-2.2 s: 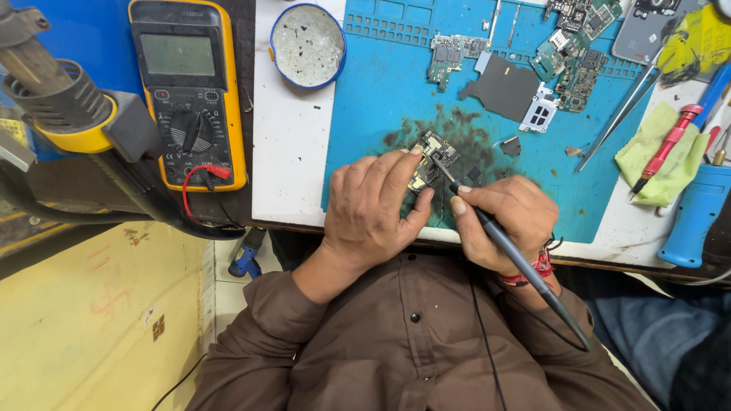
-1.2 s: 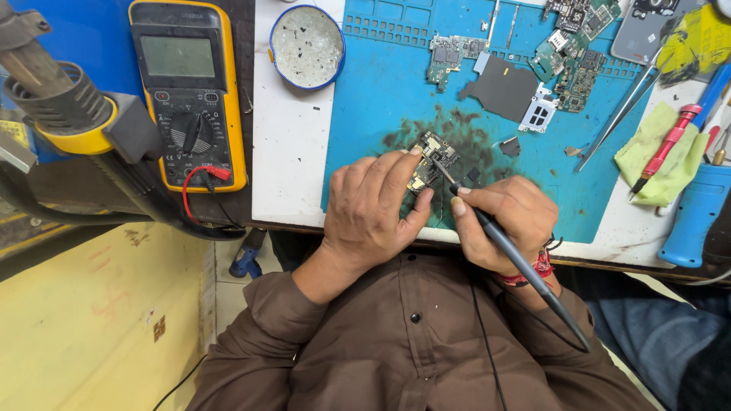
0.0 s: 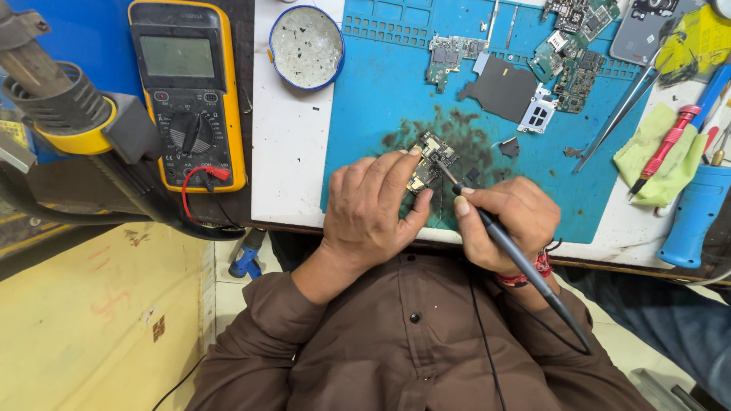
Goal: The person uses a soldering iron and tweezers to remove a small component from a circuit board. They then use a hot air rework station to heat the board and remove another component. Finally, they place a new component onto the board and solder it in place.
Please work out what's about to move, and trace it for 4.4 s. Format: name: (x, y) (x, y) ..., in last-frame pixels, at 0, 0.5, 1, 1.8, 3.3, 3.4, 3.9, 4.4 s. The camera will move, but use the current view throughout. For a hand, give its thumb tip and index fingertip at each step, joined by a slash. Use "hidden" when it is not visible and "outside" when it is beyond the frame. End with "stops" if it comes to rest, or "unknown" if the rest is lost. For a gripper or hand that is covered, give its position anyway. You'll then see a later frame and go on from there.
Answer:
dark grey soldering iron: (504, 240) (506, 238) (505, 239) (503, 236) (508, 225) (517, 237) (510, 237) (510, 238)
right hand: (462, 197)/(469, 194) (465, 194)/(472, 193) (465, 194)/(472, 192) (461, 195)/(469, 190) (462, 193)/(479, 182) (466, 195)/(477, 187) (463, 196)/(471, 192) (464, 197)/(472, 193)

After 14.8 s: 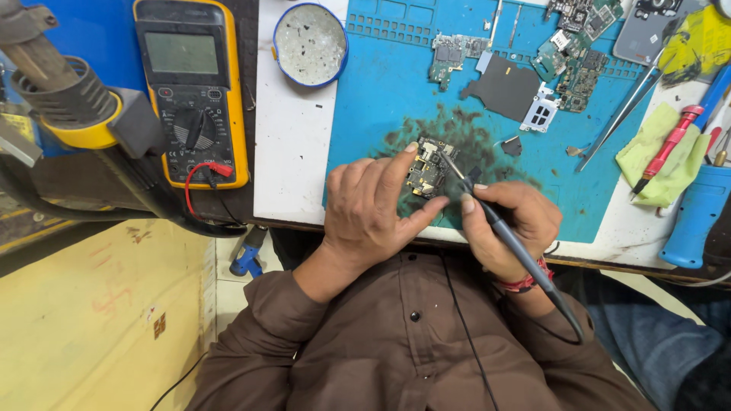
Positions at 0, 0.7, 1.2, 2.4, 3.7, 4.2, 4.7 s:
left hand: (434, 196)/(412, 143) (433, 197)/(413, 145) (440, 199)/(415, 147) (439, 198)/(411, 147) (455, 100)/(480, 37) (441, 93)/(441, 43) (467, 144)/(470, 113)
right hand: (470, 196)/(482, 190) (469, 190)/(480, 189) (459, 196)/(472, 195) (468, 191)/(478, 185) outside unknown

